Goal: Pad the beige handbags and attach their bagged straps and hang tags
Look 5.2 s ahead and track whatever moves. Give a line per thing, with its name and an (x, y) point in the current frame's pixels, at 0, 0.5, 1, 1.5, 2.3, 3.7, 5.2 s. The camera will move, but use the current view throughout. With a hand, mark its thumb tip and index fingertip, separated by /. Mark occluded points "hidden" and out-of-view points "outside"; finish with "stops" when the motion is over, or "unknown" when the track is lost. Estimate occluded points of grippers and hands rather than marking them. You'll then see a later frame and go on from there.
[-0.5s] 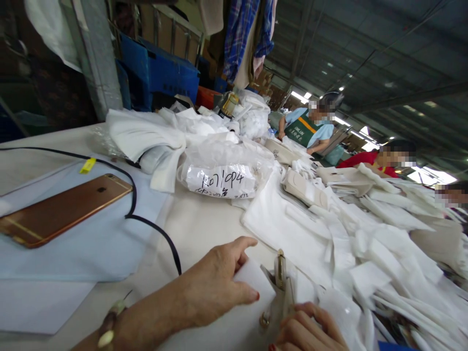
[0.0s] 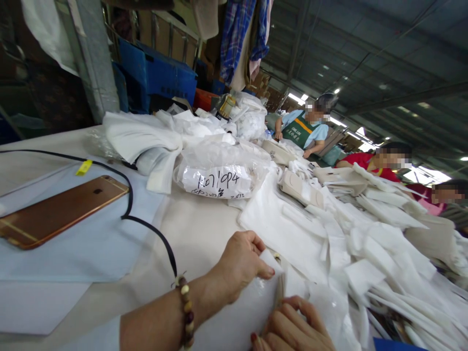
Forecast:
white foam strip: (245, 310) (226, 323) (203, 344) (184, 340) (195, 326) (216, 305) hidden
left hand: (275, 281)/(268, 256) (259, 289)/(266, 273) (271, 281)/(269, 274) (253, 279)/(254, 279) (176, 349)/(208, 345) (211, 330)/(200, 336) outside

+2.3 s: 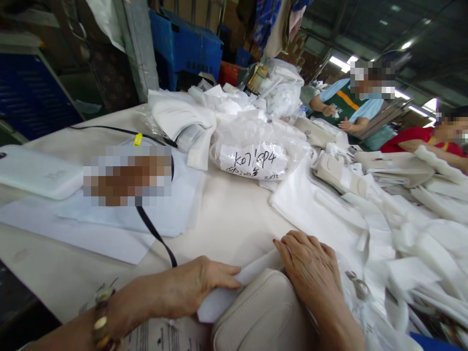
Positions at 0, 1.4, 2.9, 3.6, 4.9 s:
beige handbag: (260, 320) (262, 326) outside outside hidden
white foam strip: (238, 283) (254, 270) hidden hidden hidden
bagged coiled straps: (364, 307) (364, 307) (364, 307) (364, 307) (362, 318)
left hand: (226, 296)/(252, 299) (252, 288)/(244, 291) (267, 316)/(253, 307) (259, 299)/(253, 248) (341, 272)/(325, 269)
right hand: (278, 244)/(281, 250) (276, 240)/(277, 249) outside outside/(308, 345) unknown

